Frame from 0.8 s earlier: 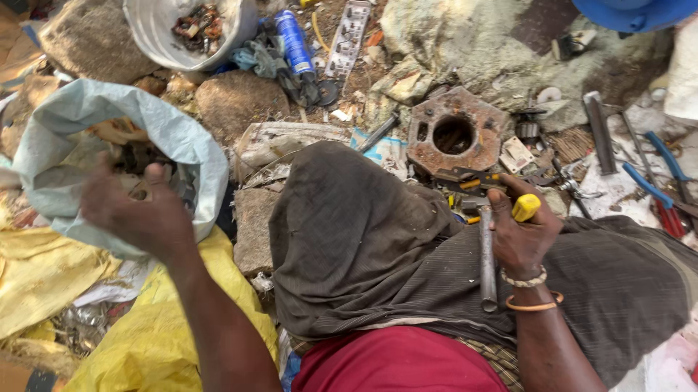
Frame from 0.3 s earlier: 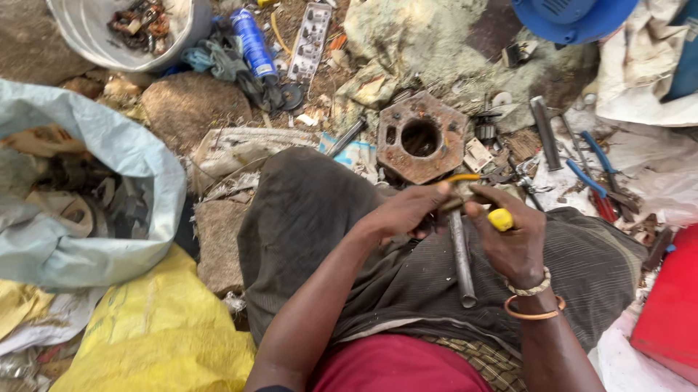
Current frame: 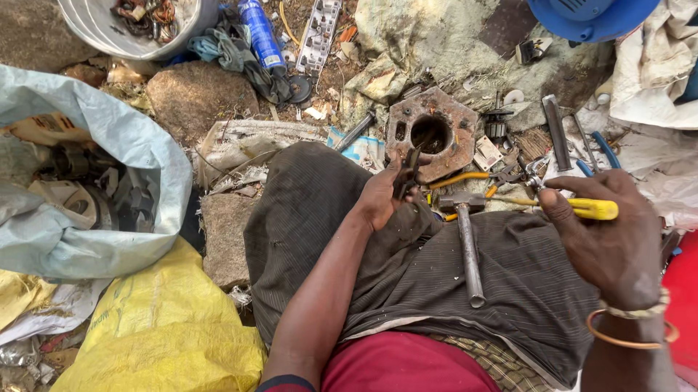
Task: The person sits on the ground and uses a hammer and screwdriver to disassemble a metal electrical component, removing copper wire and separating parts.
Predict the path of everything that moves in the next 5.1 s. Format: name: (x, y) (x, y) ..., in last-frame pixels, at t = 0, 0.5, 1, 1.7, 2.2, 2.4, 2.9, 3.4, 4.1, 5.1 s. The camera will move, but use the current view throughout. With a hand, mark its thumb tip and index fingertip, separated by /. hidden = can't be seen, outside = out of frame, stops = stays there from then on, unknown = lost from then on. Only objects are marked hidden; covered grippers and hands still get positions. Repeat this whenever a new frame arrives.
yellow-handled screwdriver: (551, 205) (483, 240) (433, 233) (423, 229) (438, 228) (421, 225) (440, 219) (457, 218) (507, 222) (468, 193)
small dark metal electrical component: (408, 174) (384, 172) (382, 172) (384, 170) (390, 168) (386, 167) (388, 169) (390, 172) (407, 174) (449, 210)
left hand: (394, 152)/(421, 167) (361, 143)/(390, 154) (361, 147)/(389, 150) (363, 149)/(386, 159) (376, 148)/(396, 162) (366, 145)/(389, 157) (371, 147)/(393, 163) (382, 150)/(396, 160) (408, 159)/(417, 173) (453, 204)/(457, 191)
right hand: (551, 199)/(558, 185) (498, 278)/(501, 254) (450, 262)/(452, 245) (439, 257)/(437, 240) (457, 258)/(452, 240) (433, 256)/(435, 237) (458, 247)/(456, 229) (482, 244)/(476, 227) (491, 253)/(505, 240) (470, 213)/(461, 198)

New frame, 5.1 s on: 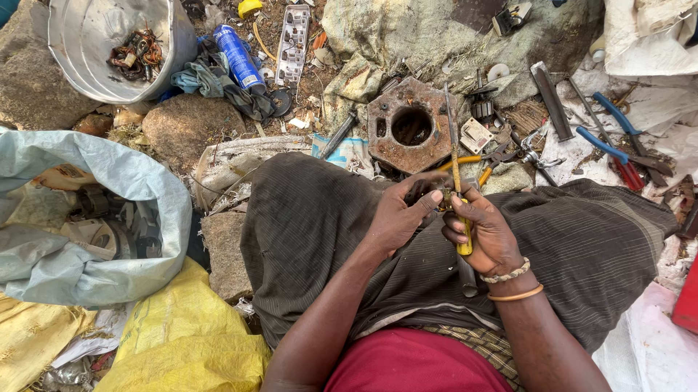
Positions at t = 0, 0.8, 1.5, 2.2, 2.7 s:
yellow-handled screwdriver: (457, 180) (468, 175) (469, 169) (484, 160) (456, 166)
small dark metal electrical component: (438, 199) (437, 198) (197, 116) (421, 176) (408, 172)
left hand: (438, 193)/(444, 179) (431, 193)/(433, 188) (176, 88)/(184, 93) (399, 165)/(420, 172) (387, 149)/(416, 155)
right hand: (460, 201)/(451, 186) (451, 206)/(455, 187) (463, 194)/(457, 186) (447, 186)/(461, 166) (460, 212)/(464, 181)

